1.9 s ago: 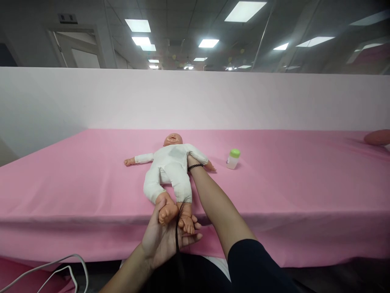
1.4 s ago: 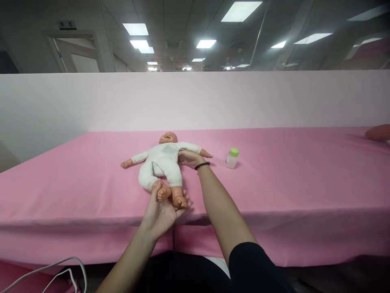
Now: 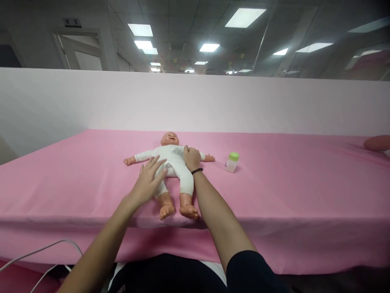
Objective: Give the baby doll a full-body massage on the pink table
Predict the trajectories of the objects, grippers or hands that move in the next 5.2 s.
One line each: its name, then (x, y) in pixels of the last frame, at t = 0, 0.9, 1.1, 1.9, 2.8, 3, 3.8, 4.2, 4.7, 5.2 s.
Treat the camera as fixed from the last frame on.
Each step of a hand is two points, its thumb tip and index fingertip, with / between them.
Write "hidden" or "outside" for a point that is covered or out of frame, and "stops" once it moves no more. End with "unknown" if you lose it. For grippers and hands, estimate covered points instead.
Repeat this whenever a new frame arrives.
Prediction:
left hand: (167, 167)/(168, 159) (170, 130)/(167, 129) (170, 132)/(171, 130) stops
right hand: (187, 145)/(184, 153) (180, 130)/(177, 133) unknown

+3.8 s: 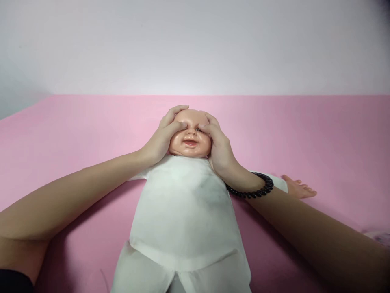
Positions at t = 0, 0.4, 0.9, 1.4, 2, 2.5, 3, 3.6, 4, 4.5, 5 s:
left hand: (185, 123)/(188, 108) (189, 122)/(189, 108) (184, 123)/(188, 108) (188, 123)/(189, 108) (187, 123)/(189, 108) (188, 123)/(189, 108) (186, 123)/(189, 108) (189, 132)/(187, 107) (180, 163)/(186, 106) (180, 161)/(186, 106) (182, 160)/(189, 106)
right hand: (199, 120)/(197, 114) (197, 122)/(197, 113) (200, 119)/(198, 114) (198, 120)/(196, 114) (198, 121)/(196, 114) (197, 121)/(196, 113) (197, 122)/(196, 114) (189, 145)/(197, 103) (190, 160)/(196, 103) (193, 158)/(196, 103) (192, 156)/(197, 104)

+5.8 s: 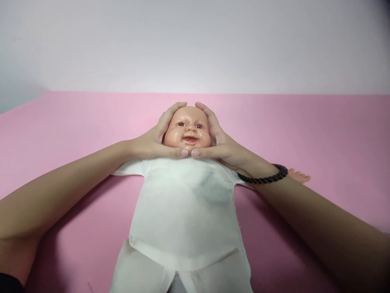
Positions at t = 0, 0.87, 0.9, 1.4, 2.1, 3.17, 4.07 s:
left hand: (185, 158)/(190, 100) (183, 158)/(190, 102) (183, 157)/(190, 102) (184, 158)/(191, 101) (182, 156)/(189, 103) (181, 138)/(188, 102) (188, 162)/(197, 107)
right hand: (193, 153)/(198, 100) (192, 153)/(197, 99) (192, 153)/(198, 99) (192, 152)/(198, 100) (191, 152)/(196, 101) (189, 149)/(197, 101) (190, 143)/(197, 100)

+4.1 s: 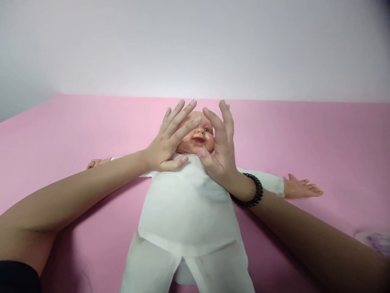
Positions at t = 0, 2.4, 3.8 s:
clear bottle with green cap: (377, 241) (347, 264) (330, 255)
right hand: (194, 147)/(202, 109) (305, 231)/(322, 230) (282, 238)/(370, 217)

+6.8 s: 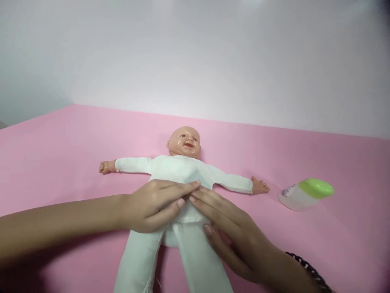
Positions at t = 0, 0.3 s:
left hand: (181, 207)/(210, 185) (168, 208)/(189, 180)
right hand: (211, 226)/(191, 202) (193, 216)/(175, 193)

